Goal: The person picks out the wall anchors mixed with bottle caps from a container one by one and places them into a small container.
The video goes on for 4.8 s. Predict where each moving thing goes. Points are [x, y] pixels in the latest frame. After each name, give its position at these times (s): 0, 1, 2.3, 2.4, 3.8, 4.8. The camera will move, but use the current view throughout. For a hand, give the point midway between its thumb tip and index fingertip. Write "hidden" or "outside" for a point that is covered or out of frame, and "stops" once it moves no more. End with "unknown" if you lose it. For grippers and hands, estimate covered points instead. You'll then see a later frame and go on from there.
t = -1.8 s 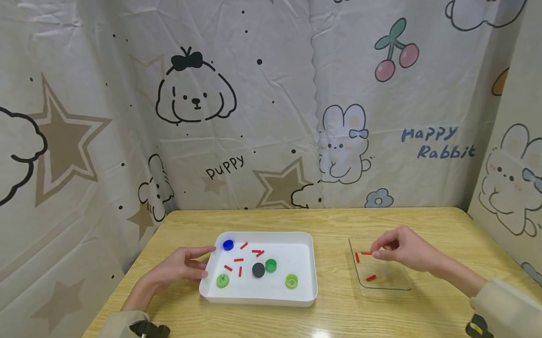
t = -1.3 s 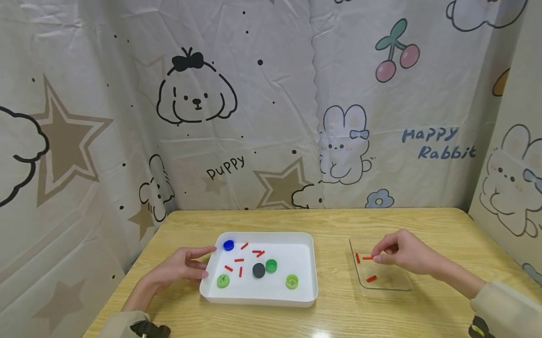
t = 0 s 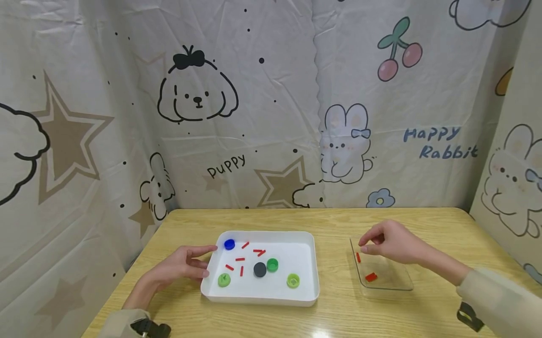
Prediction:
right hand: [357, 247] [305, 242] [267, 248] [266, 248] stops

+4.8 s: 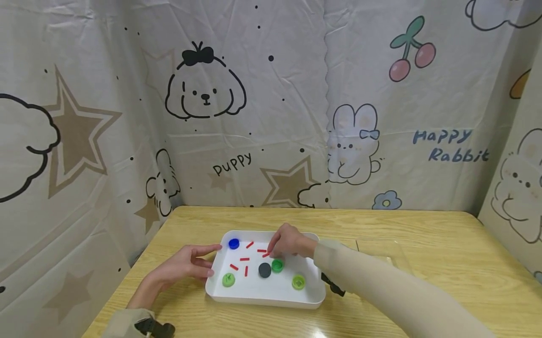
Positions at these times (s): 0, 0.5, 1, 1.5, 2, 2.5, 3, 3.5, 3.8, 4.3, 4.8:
red wall anchor: [267, 254] [265, 252] [266, 249] [276, 244] [296, 241] [313, 244] [340, 245] [370, 251] [379, 254] stops
right hand: [270, 252] [268, 249] [267, 247] [279, 241] [299, 239] [317, 241] [343, 242] [371, 249] [380, 252] stops

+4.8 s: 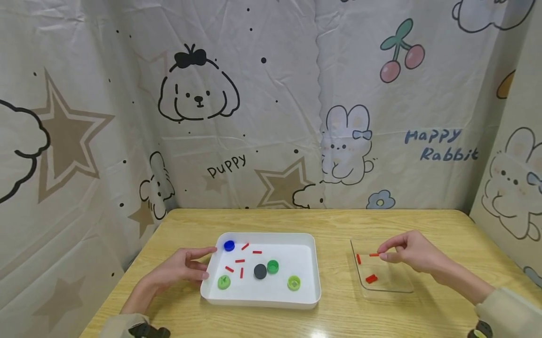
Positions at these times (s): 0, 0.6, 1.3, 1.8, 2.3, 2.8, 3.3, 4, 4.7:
right hand: [376, 253] [375, 249] [342, 244] [309, 245] [281, 247] [267, 248] [264, 251] [260, 249] [256, 250]

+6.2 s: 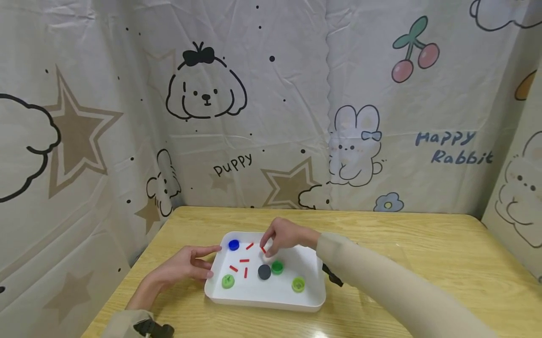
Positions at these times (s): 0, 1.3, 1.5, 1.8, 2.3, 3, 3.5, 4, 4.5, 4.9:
red wall anchor: [263, 250] [286, 246] [292, 244] [304, 245] [329, 249] [371, 255] [385, 259] [391, 265] [391, 265] [386, 269]
right hand: [263, 249] [286, 246] [291, 243] [302, 244] [326, 247] [365, 252] [381, 256] stops

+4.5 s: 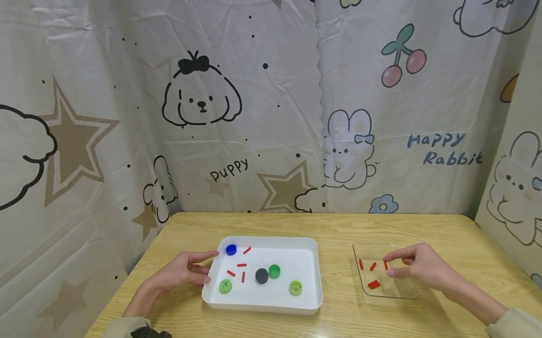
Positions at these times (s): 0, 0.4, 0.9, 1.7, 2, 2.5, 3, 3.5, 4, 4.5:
right hand: [381, 262] [378, 259] [351, 258] [289, 263] [268, 267] [249, 275] [247, 276] stops

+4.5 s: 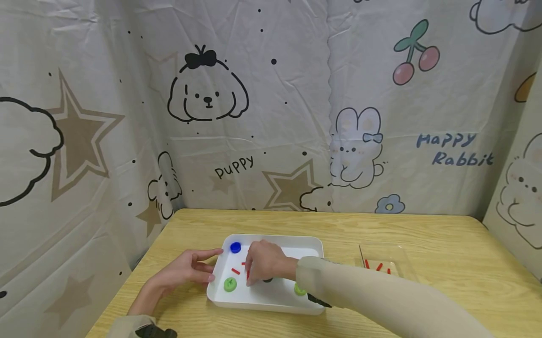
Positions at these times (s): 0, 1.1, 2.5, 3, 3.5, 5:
red wall anchor: [247, 275] [249, 277] [249, 270] [256, 264] [270, 261] [339, 257]
right hand: [248, 276] [247, 276] [249, 270] [257, 263] [269, 260] [334, 255]

